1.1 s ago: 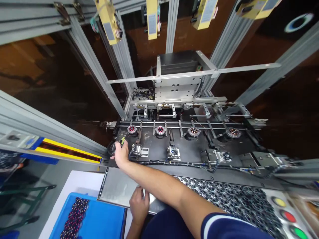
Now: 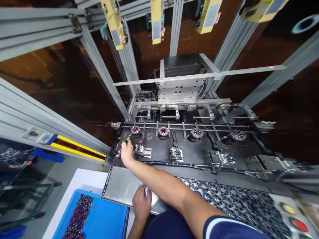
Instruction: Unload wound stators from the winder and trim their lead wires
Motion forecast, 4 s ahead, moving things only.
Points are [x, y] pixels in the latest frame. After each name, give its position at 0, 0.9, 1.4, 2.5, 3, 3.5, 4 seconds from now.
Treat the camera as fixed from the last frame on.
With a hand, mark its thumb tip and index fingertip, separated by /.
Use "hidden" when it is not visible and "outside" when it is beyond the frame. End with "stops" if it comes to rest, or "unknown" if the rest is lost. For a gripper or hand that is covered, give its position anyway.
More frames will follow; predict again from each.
green-handled wire cutters: [127, 141] [158, 143] [158, 165] [199, 152] [258, 160] [250, 158] [260, 161]
left hand: [146, 189]/[148, 190] [149, 188]/[146, 186] [148, 189]/[146, 186] [148, 189]/[144, 185] stops
right hand: [120, 141]/[119, 140] [155, 141]/[154, 140] [160, 154]/[156, 154] [201, 146]/[199, 147] [262, 155]/[253, 152] [256, 152]/[249, 151] [265, 159]/[257, 158]

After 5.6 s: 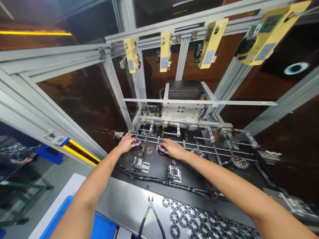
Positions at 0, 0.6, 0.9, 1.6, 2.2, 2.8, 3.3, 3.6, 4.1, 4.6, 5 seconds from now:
wound stator: [136, 142] [137, 143] [136, 143] [120, 200] stops
wound stator: [163, 147] [162, 147] [164, 145] [131, 203] stops
wound stator: [197, 152] [197, 152] [197, 152] [197, 152] [197, 152] [196, 154] [199, 151] [159, 174] [119, 216] [122, 210] [122, 210]
wound stator: [240, 162] [240, 162] [240, 162] [240, 162] [240, 162] [237, 162] [239, 162] [241, 161] [138, 219] [130, 219] [130, 219]
left hand: [136, 143]/[137, 138] [139, 143]/[139, 140] [141, 140]/[141, 136] [123, 201]/[125, 203] [185, 155]/[189, 149] [195, 156]/[196, 151] [199, 154]/[199, 152] [159, 183]/[159, 179] [122, 217]/[123, 215] [119, 235]/[119, 226] outside/[137, 231]
right hand: [163, 151]/[160, 145] [161, 151]/[159, 146] [159, 146]/[158, 143] [133, 208]/[132, 210] [239, 161]/[238, 158] [235, 163]/[233, 159] unknown

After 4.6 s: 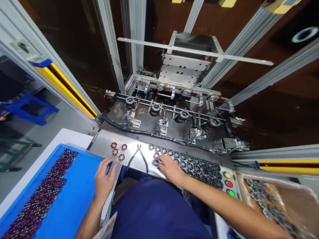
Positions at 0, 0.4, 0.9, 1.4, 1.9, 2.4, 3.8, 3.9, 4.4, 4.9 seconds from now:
bare black stator core: [155, 162] [154, 166] [144, 163] [147, 165] [137, 132] [131, 101] stops
left hand: [114, 163]/[113, 158] [128, 164]/[128, 160] [139, 161]/[145, 151] [143, 165]/[145, 156] [127, 156]/[130, 147] [106, 167]/[107, 166] [108, 166]/[108, 166] [106, 168]/[107, 167] [121, 168]/[122, 165] [166, 179]/[172, 178]
right hand: [159, 165]/[156, 165] [155, 166]/[153, 167] [145, 172]/[143, 162] [151, 165]/[146, 168] [136, 128]/[137, 138] [127, 101]/[127, 98] unknown

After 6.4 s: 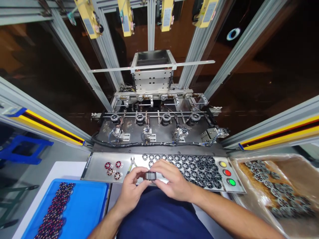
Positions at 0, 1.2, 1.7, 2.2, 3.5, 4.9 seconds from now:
bare black stator core: [151, 176] [140, 116] stops
bare black stator core: [151, 164] [151, 164] [151, 164] [150, 168] [149, 169] [166, 118]
bare black stator core: hidden [166, 173] [166, 173] [166, 173] hidden [158, 175]
left hand: [150, 178]/[147, 170] [145, 168]/[143, 157] [151, 173]/[153, 168] [150, 169]/[152, 168] [145, 171]/[150, 160] [159, 176]/[158, 175]
right hand: [153, 178]/[148, 172] [138, 116]/[138, 115] [137, 119]/[138, 117] [137, 119]/[138, 118] [155, 172]/[153, 183] [164, 118]/[163, 116]

